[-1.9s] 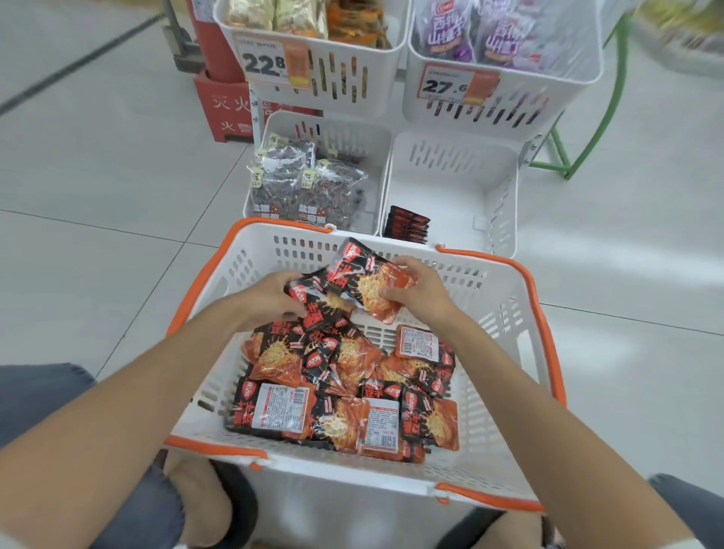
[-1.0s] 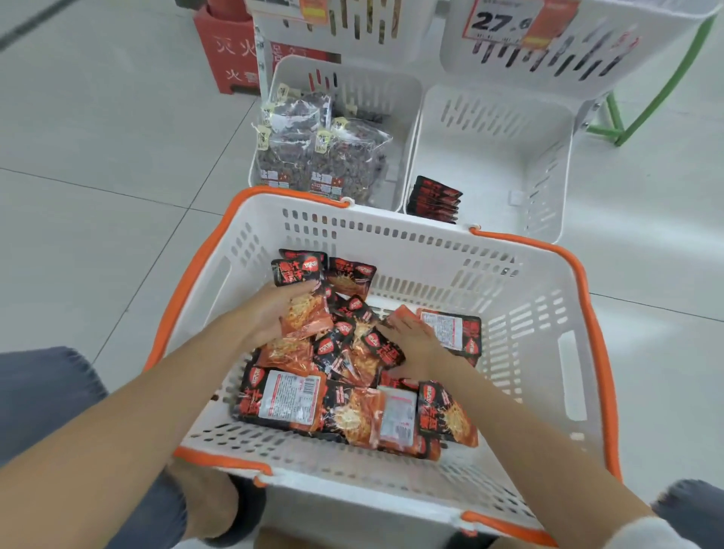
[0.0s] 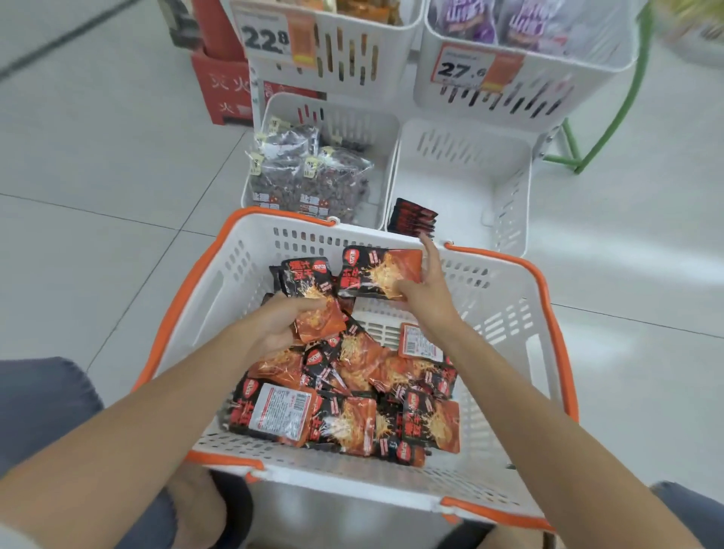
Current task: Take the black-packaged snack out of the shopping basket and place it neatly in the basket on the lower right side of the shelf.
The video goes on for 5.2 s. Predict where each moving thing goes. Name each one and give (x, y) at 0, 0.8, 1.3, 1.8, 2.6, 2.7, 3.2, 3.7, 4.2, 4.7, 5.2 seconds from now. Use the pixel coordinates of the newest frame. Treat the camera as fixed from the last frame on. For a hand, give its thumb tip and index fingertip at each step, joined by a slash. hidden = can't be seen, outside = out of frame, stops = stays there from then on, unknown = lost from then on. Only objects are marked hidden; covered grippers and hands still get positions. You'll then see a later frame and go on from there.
black and orange snack packets: (313, 299) (442, 173) (409, 208) (419, 194) stops
black and orange snack packets: hidden hidden hidden hidden (382, 321) (364, 317) (343, 321) (361, 308) (341, 320) (344, 305) (401, 248)
black and orange snack packet: (422, 344) (422, 344) (422, 344) (422, 344) hidden hidden hidden (378, 340) hidden hidden hidden
black and orange snack packet: hidden hidden hidden hidden hidden hidden hidden (403, 381) (389, 374) (394, 321) hidden
left hand: (339, 302)/(317, 299) (433, 167)/(424, 144) (405, 201)/(412, 175) (407, 211)/(411, 201) (370, 331)/(373, 317) (353, 336)/(351, 327) (341, 332)/(337, 313) (369, 319)/(366, 309) (349, 349)/(341, 326) (351, 313)/(349, 305) (397, 231)/(375, 227)
right hand: (395, 286)/(411, 240) (450, 185)/(456, 161) (415, 198)/(408, 201) (438, 213)/(434, 201) (393, 300)/(391, 281) (405, 324)/(422, 300) (402, 382)/(418, 370) (368, 330)/(389, 315) (391, 381)/(410, 361) (387, 310)/(385, 299) (396, 238)/(421, 217)

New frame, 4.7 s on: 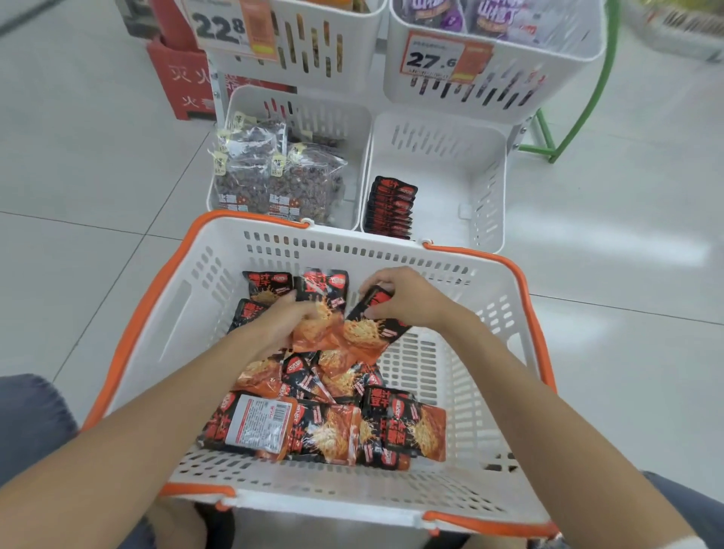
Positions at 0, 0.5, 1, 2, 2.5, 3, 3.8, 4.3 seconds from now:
black and orange snack packets: (320, 309) (375, 250) (428, 151) (394, 184) (397, 178) (396, 172) stops
black and orange snack packets: hidden hidden hidden hidden hidden hidden (327, 329) (354, 329)
left hand: (328, 318)/(326, 309) (371, 232)/(349, 227) (426, 148)/(418, 130) (387, 179)/(395, 174) (391, 173)/(394, 153) (358, 299)/(359, 286) (343, 337)/(315, 323) (368, 336)/(332, 319)
right hand: (364, 313)/(362, 301) (370, 239)/(397, 215) (433, 169)/(437, 150) (402, 187)/(399, 180) (405, 185)/(424, 164) (404, 398)/(396, 359) (391, 416)/(400, 416) (389, 309)/(386, 307)

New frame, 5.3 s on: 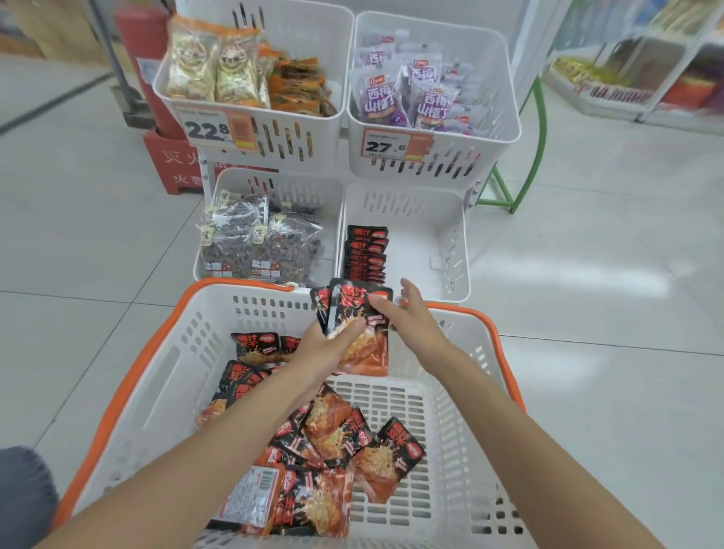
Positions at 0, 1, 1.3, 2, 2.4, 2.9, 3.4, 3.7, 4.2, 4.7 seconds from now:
black and orange snack packets: (358, 326) (397, 292) (397, 291) (407, 291) stops
black and orange snack packets: hidden hidden hidden (252, 409) (272, 369) (317, 316) (345, 291) (423, 232) (404, 272) (403, 274)
left hand: (364, 313)/(341, 308) (373, 288)/(369, 243) (374, 283)/(367, 241) (242, 369)/(234, 351) (279, 376)/(257, 340) (307, 322)/(286, 309) (363, 319)/(354, 302) (420, 260)/(403, 222) (389, 288)/(377, 234) (387, 281)/(378, 232)
right hand: (371, 298)/(382, 285) (398, 282)/(391, 290) (394, 281)/(389, 279) (254, 415)/(299, 383) (286, 365)/(283, 345) (332, 319)/(329, 318) (352, 295)/(343, 284) (421, 248)/(415, 238) (403, 275)/(397, 274) (403, 269)/(402, 256)

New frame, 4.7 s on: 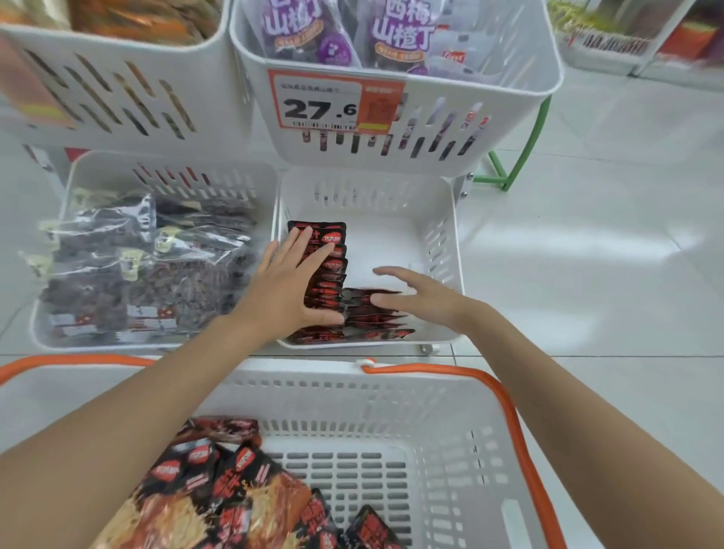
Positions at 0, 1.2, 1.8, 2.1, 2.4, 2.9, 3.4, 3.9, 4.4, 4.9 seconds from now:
black and orange snack packets: (319, 235) (319, 235) (319, 235) (319, 235) (319, 235) (319, 235) (319, 235) (336, 210) (333, 221) (333, 221)
black and orange snack packets: hidden (175, 504) (215, 406) (190, 426) (152, 442) (254, 363) (391, 239) (370, 273) (371, 272) (369, 285)
black and orange snack packet: hidden hidden (247, 386) (217, 434) (278, 454) hidden hidden hidden hidden hidden
left hand: (347, 316)/(332, 239) (146, 477)/(121, 432) (150, 431)/(151, 409) (133, 416)/(193, 420) (148, 452)/(161, 400) (235, 339)/(186, 311) (392, 253)/(376, 229) (366, 269)/(362, 261) (338, 277)/(333, 241) (187, 463)/(201, 439)
right hand: (370, 297)/(369, 272) (212, 500)/(229, 446) (275, 421)/(291, 374) (227, 457)/(270, 392) (296, 435)/(283, 366) (254, 387)/(240, 398) (395, 258)/(396, 250) (373, 272)/(369, 269) (372, 271)/(383, 243) (287, 545)/(312, 486)

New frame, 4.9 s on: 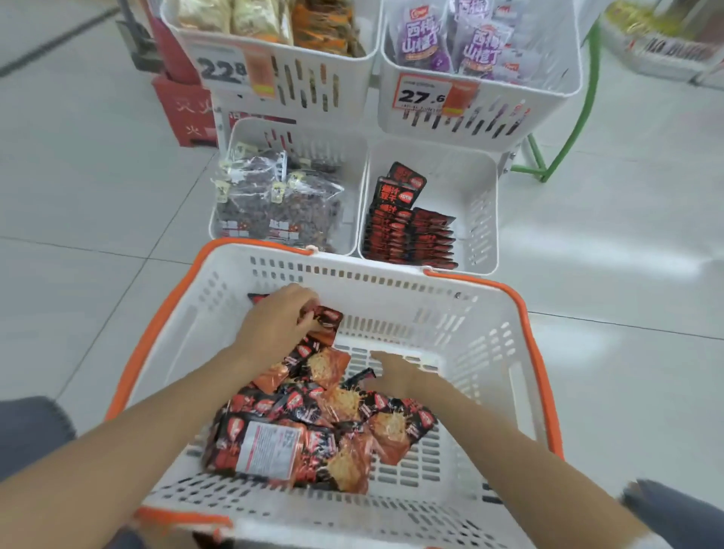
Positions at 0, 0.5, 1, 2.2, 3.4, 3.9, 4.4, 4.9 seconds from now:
black and orange snack packets: (400, 185) (400, 185) (400, 185) (400, 185) (402, 201) (397, 209) hidden hidden
black and orange snack packets: (348, 396) (348, 362) (300, 349) (377, 301) (440, 207) (431, 210) (423, 207) (415, 205)
black and orange snack packet: (398, 428) (398, 428) (391, 405) hidden hidden hidden hidden hidden
left hand: (314, 312)/(320, 302) (347, 370)/(337, 340) (300, 357)/(300, 345) (399, 311)/(393, 298) (418, 175)/(397, 185) (402, 210)/(398, 205) (407, 211)/(401, 194) (410, 212)/(411, 187)
right hand: (360, 387)/(373, 365) (359, 346)/(365, 339) (386, 416)/(390, 364) (390, 312)/(385, 278) (447, 208)/(443, 213) (423, 214)/(422, 211) (414, 212)/(411, 205) (422, 189)/(424, 185)

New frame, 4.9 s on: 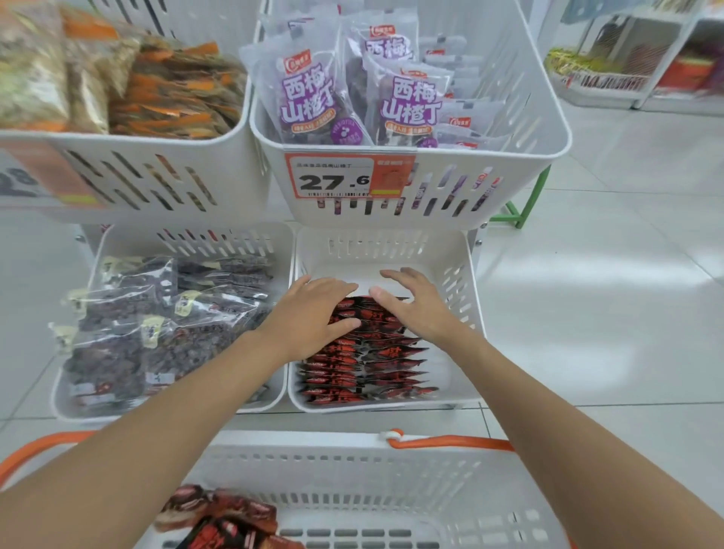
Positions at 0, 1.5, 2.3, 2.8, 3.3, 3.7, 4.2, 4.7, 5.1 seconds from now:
black and orange snack packets: hidden outside outside outside (350, 342) (341, 266) (331, 294) (328, 299) (312, 333)
left hand: (360, 318)/(358, 280) outside/(181, 528) outside outside/(258, 537) (345, 371)/(330, 318) (323, 279)/(312, 254) (323, 298)/(326, 276) (318, 303)/(315, 274) outside/(212, 516)
right hand: (370, 288)/(376, 273) outside outside outside/(267, 499) (357, 372)/(358, 331) (348, 279)/(346, 256) (329, 293)/(340, 276) (348, 307)/(360, 278) outside

